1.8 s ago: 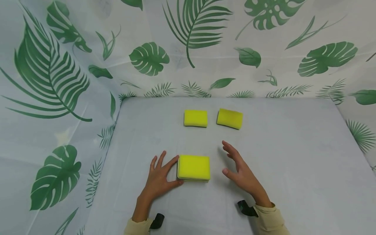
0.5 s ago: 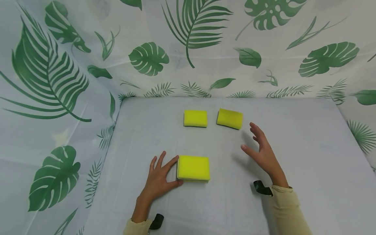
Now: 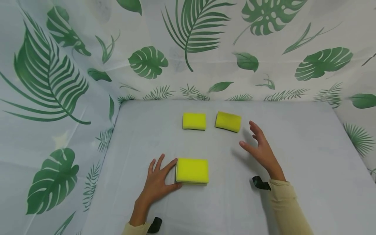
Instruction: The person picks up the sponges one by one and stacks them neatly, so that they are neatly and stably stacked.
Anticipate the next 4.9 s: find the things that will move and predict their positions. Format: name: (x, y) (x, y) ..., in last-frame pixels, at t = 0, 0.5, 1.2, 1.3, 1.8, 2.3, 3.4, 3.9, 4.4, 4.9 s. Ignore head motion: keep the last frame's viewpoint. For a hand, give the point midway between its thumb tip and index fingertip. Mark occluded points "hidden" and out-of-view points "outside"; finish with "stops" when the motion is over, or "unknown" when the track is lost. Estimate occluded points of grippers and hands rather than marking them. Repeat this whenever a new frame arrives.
dull yellow sponge: (228, 122) (228, 122) (228, 122) (228, 122) (228, 122) (228, 122) (232, 122) (230, 123) (222, 129) (216, 135)
right hand: (250, 131) (249, 127) (246, 124) (246, 124) (243, 123) (242, 123) (246, 125) (244, 126) (237, 131) (231, 137)

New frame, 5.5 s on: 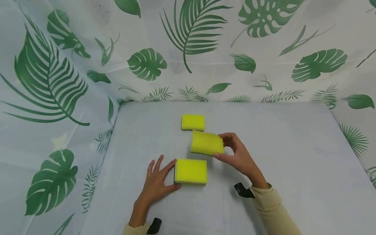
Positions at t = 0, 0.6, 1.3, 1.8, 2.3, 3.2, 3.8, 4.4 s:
dull yellow sponge: (207, 144) (199, 158) (193, 168) stops
right hand: (223, 146) (215, 160) (209, 168) (208, 169) (207, 170) (220, 152) (222, 136) (217, 130)

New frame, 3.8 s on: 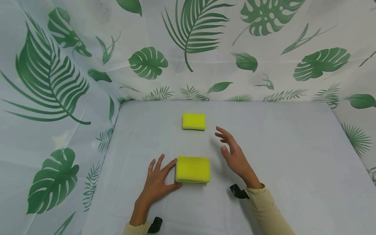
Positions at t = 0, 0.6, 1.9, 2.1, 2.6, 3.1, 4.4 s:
right hand: (224, 135) (218, 129) (209, 121) (208, 121) (208, 121) (207, 121) (210, 122)

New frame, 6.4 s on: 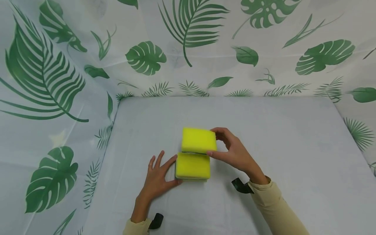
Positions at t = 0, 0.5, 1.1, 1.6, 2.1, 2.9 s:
bright yellow sponge: (199, 141) (197, 154) (196, 161) stops
left hand: (186, 168) (186, 168) (186, 168) (185, 168) (186, 168) (164, 152)
right hand: (215, 142) (213, 155) (211, 162) (210, 163) (210, 162) (250, 144)

